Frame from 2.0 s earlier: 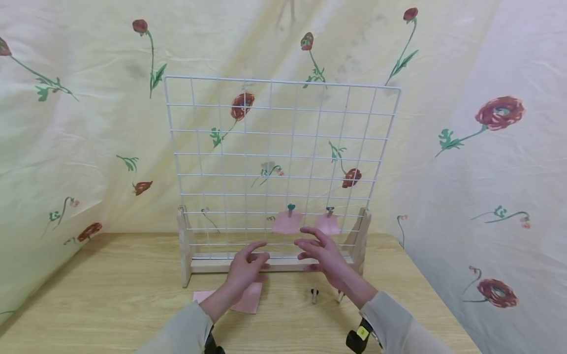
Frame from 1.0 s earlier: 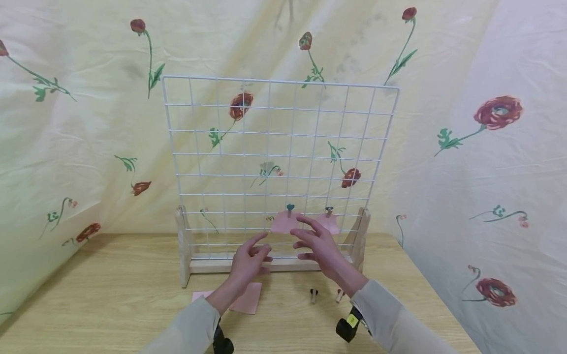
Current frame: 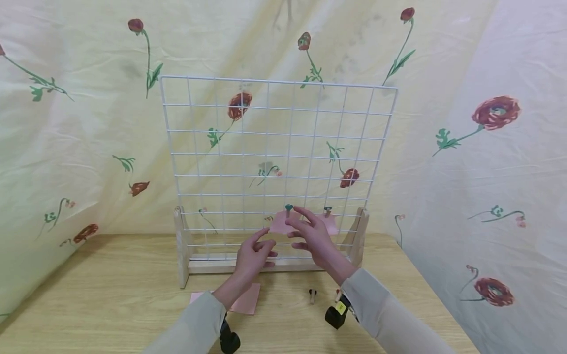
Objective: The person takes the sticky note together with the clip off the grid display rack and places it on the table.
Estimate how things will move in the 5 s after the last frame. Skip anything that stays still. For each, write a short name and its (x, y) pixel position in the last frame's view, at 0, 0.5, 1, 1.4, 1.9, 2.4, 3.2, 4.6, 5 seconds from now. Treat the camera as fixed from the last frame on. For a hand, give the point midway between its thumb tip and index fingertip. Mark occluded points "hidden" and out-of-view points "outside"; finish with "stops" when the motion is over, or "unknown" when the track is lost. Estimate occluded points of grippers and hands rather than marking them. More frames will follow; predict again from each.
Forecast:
pink sticky note: (282, 223) (282, 223) (282, 223) (278, 225) (279, 224) (279, 225) (281, 224) (282, 232) (281, 241)
left hand: (281, 234) (280, 231) (281, 229) (282, 230) (283, 231) (283, 231) (284, 231) (281, 242) (279, 250)

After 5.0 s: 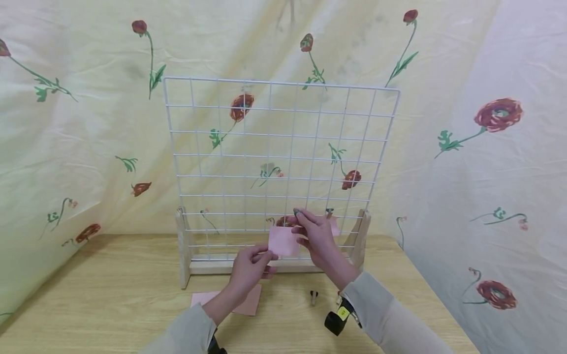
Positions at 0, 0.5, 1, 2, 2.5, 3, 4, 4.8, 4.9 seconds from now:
pink sticky note: (283, 242) (282, 251) (281, 260) (282, 273) (282, 281) (281, 287) (285, 291) stops
small wooden clip with teal top: (296, 211) (296, 220) (300, 229) (311, 248) (317, 261) (322, 270) (323, 287) stops
left hand: (281, 251) (279, 261) (278, 268) (280, 282) (280, 288) (280, 293) (280, 299) stops
right hand: (305, 211) (307, 221) (310, 229) (320, 250) (325, 263) (331, 272) (331, 289) stops

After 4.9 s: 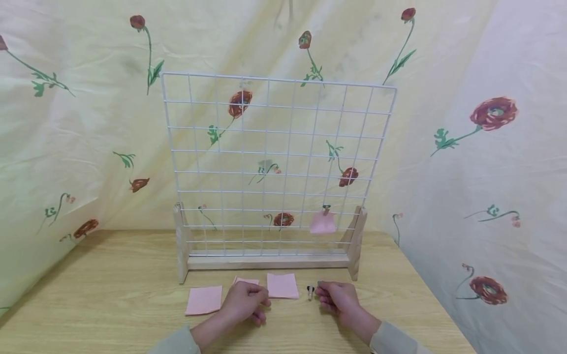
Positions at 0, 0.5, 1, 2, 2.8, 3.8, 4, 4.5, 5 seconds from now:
left hand: (278, 294) (279, 295) (282, 287) (297, 260) (307, 242) (319, 226) (321, 224) stops
right hand: (328, 285) (330, 285) (332, 277) (340, 244) (343, 218) (340, 206) stops

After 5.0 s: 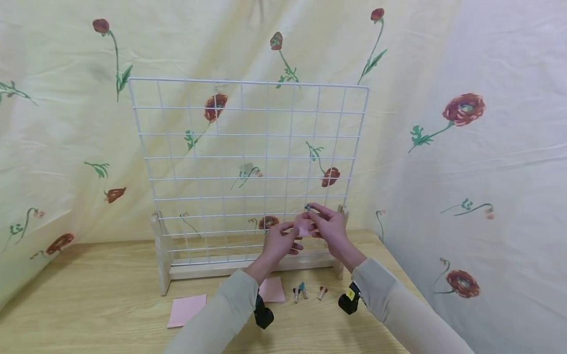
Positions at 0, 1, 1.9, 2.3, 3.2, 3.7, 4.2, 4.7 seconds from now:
pink sticky note: (304, 226) (303, 227) (304, 227) (301, 229) (290, 238) (278, 243) (261, 251) (239, 258)
small wooden clip with green top: (307, 208) (308, 209) (309, 207) (312, 206) (315, 217) (314, 228) (313, 239) (310, 250)
left hand: (306, 225) (307, 227) (307, 227) (301, 230) (289, 239) (276, 246) (260, 252) (239, 259)
right hand: (318, 208) (318, 207) (320, 205) (322, 205) (325, 218) (324, 227) (322, 239) (320, 251)

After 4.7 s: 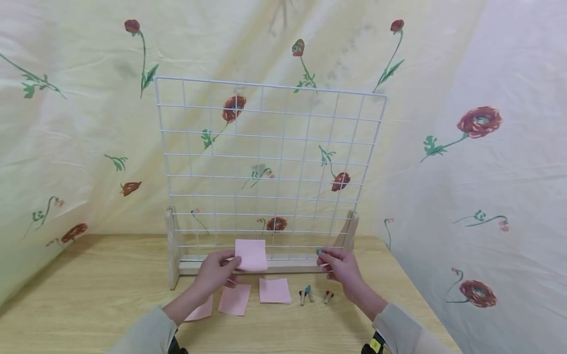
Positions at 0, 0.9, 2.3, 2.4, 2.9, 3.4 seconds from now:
pink sticky note: (251, 256) (212, 268) (156, 289) (154, 292) (154, 303) (157, 306)
small wooden clip with green top: (319, 252) (317, 267) (315, 277) (315, 279) (316, 287) (316, 289)
left hand: (249, 257) (210, 272) (150, 292) (148, 294) (149, 304) (151, 306)
right hand: (328, 253) (326, 269) (324, 279) (324, 280) (325, 286) (324, 287)

